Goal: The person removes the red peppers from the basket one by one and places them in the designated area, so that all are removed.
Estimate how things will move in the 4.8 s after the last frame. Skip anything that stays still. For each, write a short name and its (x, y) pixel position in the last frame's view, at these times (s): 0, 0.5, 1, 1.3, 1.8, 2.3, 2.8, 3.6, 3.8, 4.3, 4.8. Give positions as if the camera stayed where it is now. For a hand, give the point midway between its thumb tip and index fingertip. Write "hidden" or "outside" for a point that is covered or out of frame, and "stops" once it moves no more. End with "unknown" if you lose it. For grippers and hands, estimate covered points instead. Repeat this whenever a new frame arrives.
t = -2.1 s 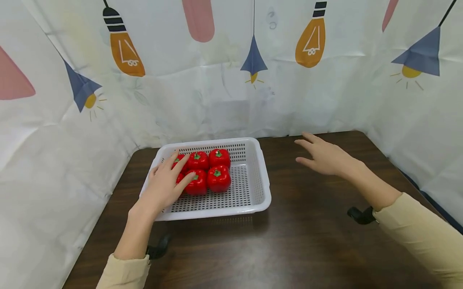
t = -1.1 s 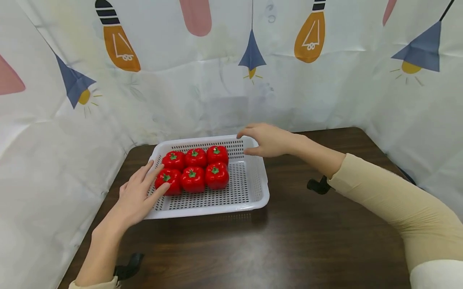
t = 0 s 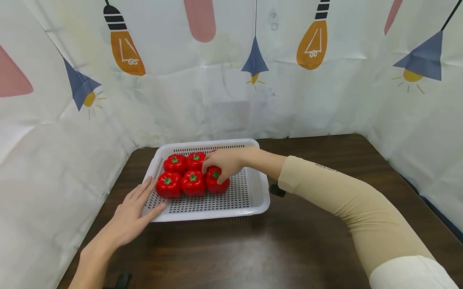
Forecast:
red bell pepper: (218, 181) (217, 182) (217, 183) (218, 184) (223, 184) (226, 180) (235, 171) (262, 156) (269, 155) (281, 154) (287, 163)
left hand: (150, 194) (145, 195) (141, 198) stops
right hand: (203, 181) (204, 185) (205, 189) (207, 190) (211, 189) (215, 185) (226, 176) (253, 161) (259, 159) (274, 157) (279, 167)

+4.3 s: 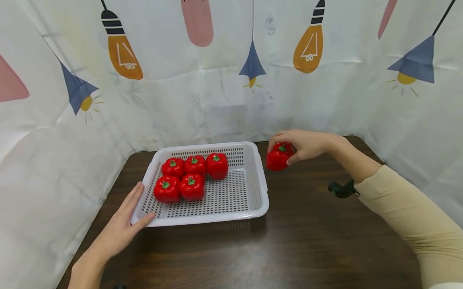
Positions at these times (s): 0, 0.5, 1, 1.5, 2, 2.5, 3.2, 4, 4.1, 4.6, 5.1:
red bell pepper: (279, 157) (285, 164) (282, 166) (277, 166) (283, 165) stops
right hand: (272, 160) (278, 169) (274, 169) (268, 168) (267, 162) (254, 152) (225, 154) (206, 160) (205, 161) (205, 164) (206, 167)

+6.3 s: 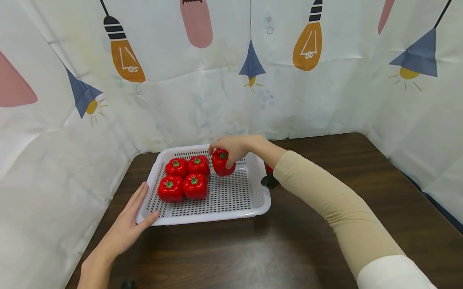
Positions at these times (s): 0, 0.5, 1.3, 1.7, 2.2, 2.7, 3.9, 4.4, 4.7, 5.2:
red bell pepper: (224, 162) (232, 156) (258, 145) (274, 145) (292, 145) (302, 147) (302, 159) stops
right hand: (211, 162) (222, 157) (249, 147) (266, 147) (285, 147) (296, 148) (294, 160) (292, 160) (291, 160) (290, 157)

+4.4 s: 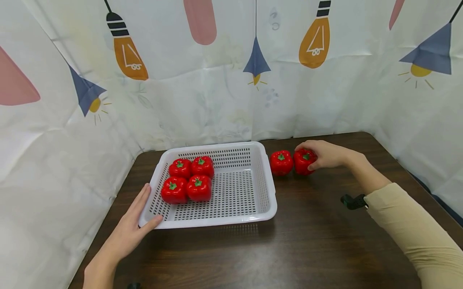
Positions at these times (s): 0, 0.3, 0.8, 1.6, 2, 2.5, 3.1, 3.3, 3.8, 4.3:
right hand: (297, 160) (296, 160) (295, 156) (265, 142) (248, 145) (220, 159) (193, 176) (188, 182) (188, 190) (191, 194)

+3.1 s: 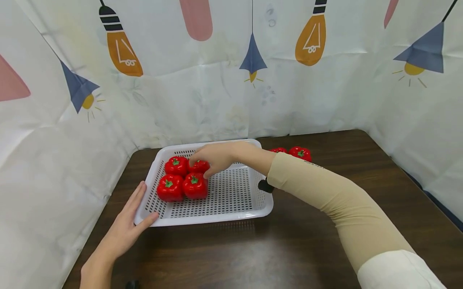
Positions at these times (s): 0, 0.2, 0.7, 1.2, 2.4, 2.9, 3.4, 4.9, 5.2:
red bell pepper: (195, 186) (195, 186) (195, 186) (199, 188) (215, 187) (225, 184) (236, 178) (292, 151) (305, 150)
right hand: (189, 174) (184, 180) (184, 188) (187, 192) (204, 192) (214, 191) (226, 183) (283, 155) (298, 153)

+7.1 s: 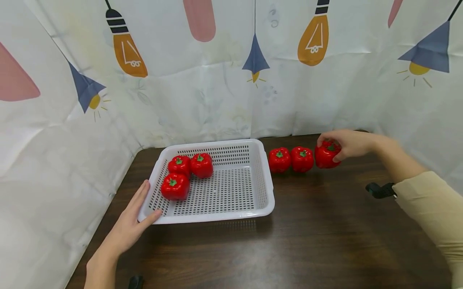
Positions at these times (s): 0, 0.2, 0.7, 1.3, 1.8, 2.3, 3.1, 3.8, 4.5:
right hand: (322, 154) (321, 154) (319, 155) (318, 157) (316, 152) (312, 144) (276, 139) (234, 144) (202, 149)

